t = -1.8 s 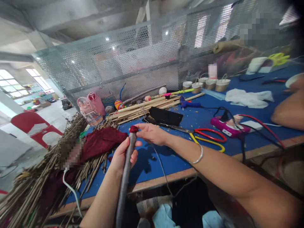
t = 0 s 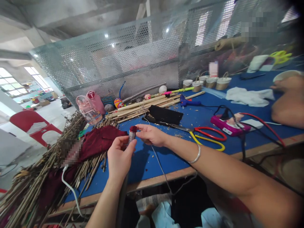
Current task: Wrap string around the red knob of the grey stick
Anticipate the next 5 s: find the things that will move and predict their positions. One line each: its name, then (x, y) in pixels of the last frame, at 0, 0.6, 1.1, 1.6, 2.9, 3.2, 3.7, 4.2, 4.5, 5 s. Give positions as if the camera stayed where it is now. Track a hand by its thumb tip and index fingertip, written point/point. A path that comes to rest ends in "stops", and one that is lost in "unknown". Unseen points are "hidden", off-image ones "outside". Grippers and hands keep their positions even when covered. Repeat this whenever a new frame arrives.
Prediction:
grey stick with red knob: (132, 137) (130, 136) (130, 137) (130, 152) (128, 139) (129, 138) (130, 137) (132, 139) (133, 139) (127, 137)
thin grey string: (161, 166) (161, 165) (161, 165) (161, 168) (158, 162) (159, 158) (158, 153) (157, 152) (164, 161) (165, 159)
left hand: (137, 140)/(130, 139) (133, 137)/(129, 131) (133, 137)/(128, 134) (131, 139)/(132, 136) (133, 140)/(126, 135) (133, 139)/(126, 135) (132, 137)/(127, 135) (133, 137)/(133, 137) (137, 141)/(131, 137) (129, 137)/(128, 140)
right hand: (135, 134)/(131, 132) (134, 133)/(135, 136) (134, 133)/(136, 136) (134, 135)/(132, 135) (134, 135)/(134, 140) (135, 134)/(133, 139) (136, 134)/(135, 139) (135, 133)/(130, 132) (134, 134)/(133, 133) (133, 132)/(133, 136)

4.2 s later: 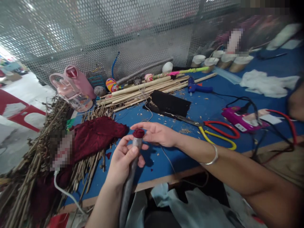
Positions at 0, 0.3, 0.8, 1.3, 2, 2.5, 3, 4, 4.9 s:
grey stick with red knob: (136, 144) (137, 143) (129, 142) (131, 142) (131, 161) (134, 148) (131, 144) stops
thin grey string: (171, 165) (178, 174) (180, 173) (179, 173) (178, 169) (179, 172) (181, 173) (179, 170) (179, 170)
left hand: (139, 146)/(136, 139) (143, 147)/(133, 139) (134, 145)/(131, 145) (136, 146)/(128, 134) (134, 148)/(133, 144) (138, 147)/(131, 142) (136, 146)/(129, 139) (137, 146)/(129, 141) (136, 146)/(129, 145)
right hand: (141, 139)/(132, 133) (139, 140)/(136, 135) (138, 139)/(138, 140) (140, 148)/(138, 149) (139, 137)/(137, 134) (140, 143)/(132, 137) (139, 145)/(139, 148) (139, 140)/(139, 144) (138, 140)/(139, 142)

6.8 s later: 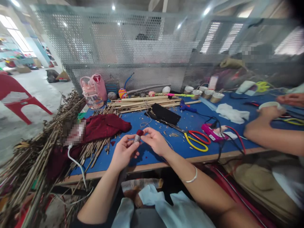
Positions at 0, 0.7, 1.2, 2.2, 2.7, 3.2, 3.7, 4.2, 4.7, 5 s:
grey stick with red knob: (137, 139) (137, 141) (136, 141) (137, 144) (148, 149) (144, 150) (152, 155) (153, 158) (150, 150) (149, 150)
thin grey string: (168, 142) (166, 142) (167, 143) (170, 140) (175, 155) (160, 132) (172, 155) (154, 130) (160, 133) (161, 133)
left hand: (140, 142)/(137, 137) (138, 143)/(136, 142) (139, 144)/(137, 139) (141, 145)/(137, 141) (154, 152)/(151, 149) (149, 151)/(145, 145) (158, 158)/(155, 151) (157, 157)/(159, 151) (154, 151)/(151, 141) (154, 151)/(151, 141)
right hand: (140, 137)/(141, 135) (139, 139)/(137, 136) (139, 137)/(142, 138) (145, 144)/(145, 147) (150, 140)/(152, 144) (155, 150)/(155, 155) (153, 146)/(155, 149) (160, 150)/(159, 151) (160, 149)/(156, 151) (158, 149)/(156, 153)

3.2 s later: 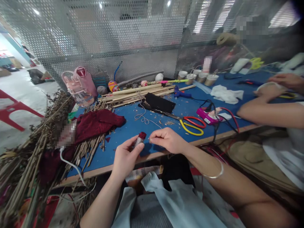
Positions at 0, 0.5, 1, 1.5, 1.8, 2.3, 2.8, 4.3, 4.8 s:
grey stick with red knob: (139, 142) (148, 146) (148, 149) (145, 141) (144, 141) (146, 141) (149, 142) (140, 142) (138, 142)
thin grey string: (153, 122) (168, 144) (147, 120) (154, 123) (155, 123) (156, 123) (153, 121) (156, 126) (156, 125)
left hand: (143, 143)/(140, 137) (153, 149)/(150, 142) (152, 147)/(154, 141) (149, 142)/(146, 132) (149, 142)/(145, 132) (150, 143)/(146, 133) (152, 144)/(148, 143) (144, 144)/(141, 135) (142, 143)/(138, 134)
right hand: (150, 141)/(150, 146) (148, 137)/(150, 140) (155, 140)/(154, 141) (154, 140)/(151, 142) (153, 139)/(151, 144) (155, 139)/(153, 144) (154, 140)/(150, 136) (147, 146)/(140, 149) (155, 141)/(160, 151)

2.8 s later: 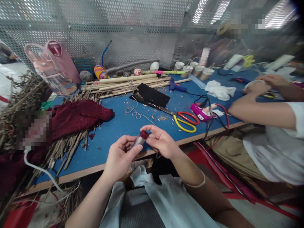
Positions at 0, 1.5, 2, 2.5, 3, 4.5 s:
grey stick with red knob: (139, 142) (128, 142) (126, 141) (132, 153) (133, 150) (137, 157)
thin grey string: (145, 117) (148, 124) (148, 122) (147, 121) (141, 119) (148, 122)
left hand: (142, 145)/(138, 142) (133, 144)/(131, 133) (131, 143)/(127, 132) (135, 160)/(135, 146) (143, 149)/(139, 143) (139, 160)/(137, 156)
right hand: (144, 140)/(141, 134) (137, 149)/(128, 152) (146, 141)/(151, 153) (135, 138)/(140, 142) (142, 149)/(147, 155) (146, 152)/(136, 141)

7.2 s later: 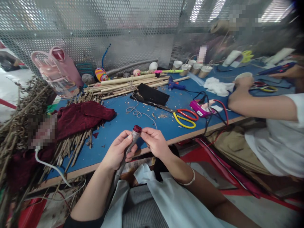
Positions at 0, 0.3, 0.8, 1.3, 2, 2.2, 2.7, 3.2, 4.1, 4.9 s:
grey stick with red knob: (134, 139) (134, 144) (137, 145) (139, 143) (133, 135) (132, 134) (132, 134) (131, 133) (131, 142) (137, 133)
thin grey string: (149, 117) (150, 118) (150, 117) (150, 117) (146, 117) (145, 117) (143, 117) (143, 117) (143, 115) (143, 114)
left hand: (133, 135)/(133, 137) (135, 136)/(136, 139) (137, 137)/(140, 139) (139, 140)/(139, 143) (133, 134)/(132, 131) (132, 135)/(132, 131) (132, 134)/(131, 130) (131, 134)/(130, 131) (131, 134)/(134, 139) (140, 136)/(136, 135)
right hand: (140, 132)/(138, 136) (142, 134)/(141, 139) (144, 133)/(138, 132) (143, 138)/(138, 132) (142, 135)/(138, 138) (143, 131)/(140, 135) (142, 131)/(139, 134) (141, 131)/(141, 138) (138, 130)/(133, 128) (141, 133)/(136, 125)

